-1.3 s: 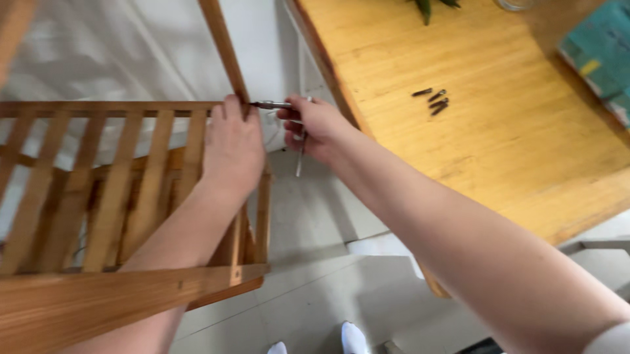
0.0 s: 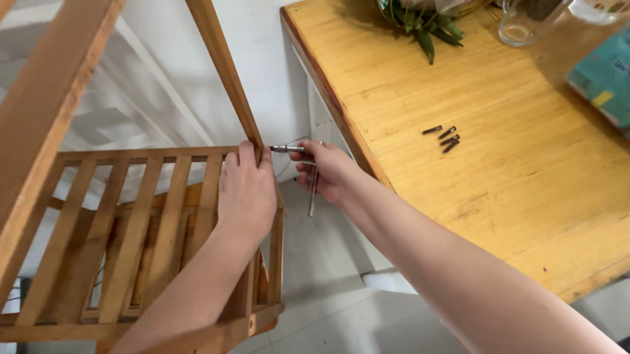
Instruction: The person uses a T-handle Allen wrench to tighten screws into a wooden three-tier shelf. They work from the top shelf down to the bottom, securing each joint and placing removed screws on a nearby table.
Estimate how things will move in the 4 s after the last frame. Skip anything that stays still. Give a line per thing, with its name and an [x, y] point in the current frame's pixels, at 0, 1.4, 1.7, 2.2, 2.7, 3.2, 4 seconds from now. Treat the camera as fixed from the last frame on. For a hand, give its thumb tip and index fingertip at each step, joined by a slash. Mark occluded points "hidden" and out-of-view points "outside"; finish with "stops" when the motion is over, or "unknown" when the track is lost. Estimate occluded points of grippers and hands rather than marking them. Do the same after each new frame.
right hand: [308, 144]/[303, 148] [314, 150]/[306, 152] [313, 153]/[306, 156] [312, 150]/[306, 155] [313, 152]/[308, 156] [307, 147]/[310, 154] [314, 187]/[306, 155]

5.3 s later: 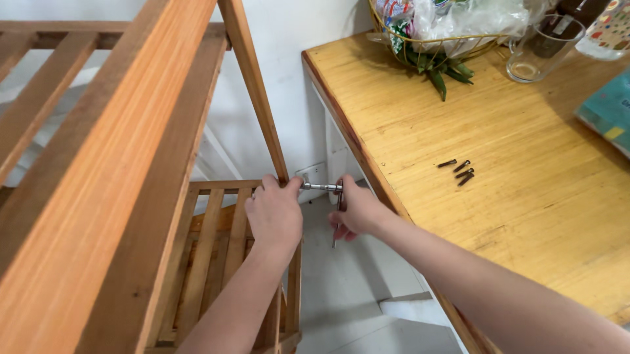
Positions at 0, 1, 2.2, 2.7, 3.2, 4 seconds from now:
left hand: [291, 194]/[297, 184] [290, 198]/[302, 183] [289, 196]/[300, 177] [288, 197]/[295, 169] stops
right hand: [333, 215]/[339, 194] [353, 186]/[323, 203] [347, 168]/[345, 172] [337, 151]/[326, 151] [344, 173]/[341, 161] [330, 177]/[333, 194]

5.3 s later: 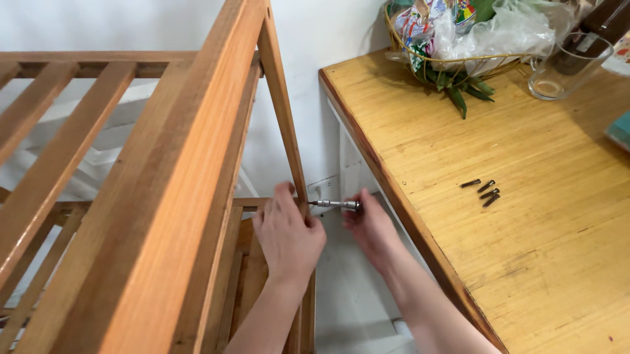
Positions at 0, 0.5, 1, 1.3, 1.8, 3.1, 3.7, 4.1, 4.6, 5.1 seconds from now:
metal T-handle Allen wrench: [341, 205] [337, 204] [333, 210] [334, 200] [326, 185] [337, 204] [332, 194] [343, 195] [339, 206] [333, 206]
left hand: [304, 218]/[289, 185] [307, 217]/[293, 190] [305, 215]/[293, 187] [305, 214]/[288, 186] [305, 206]/[292, 191] [302, 221]/[291, 195] [301, 224]/[288, 198] [300, 223]/[289, 197] stops
right hand: [365, 190]/[351, 199] [353, 197]/[344, 194] [345, 204]/[340, 217] [350, 192]/[342, 179] [333, 174]/[344, 140] [340, 196]/[342, 192] [346, 165]/[334, 187] [353, 206]/[357, 175] [355, 205]/[349, 216] [346, 210]/[340, 198]

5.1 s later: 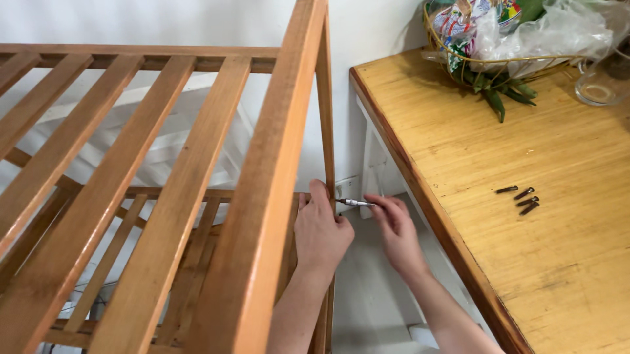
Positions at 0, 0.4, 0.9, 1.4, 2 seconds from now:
right hand: [375, 207]/[369, 196] [381, 202]/[393, 174] [392, 222]/[377, 217] [382, 205]/[382, 194] [382, 207]/[371, 194]

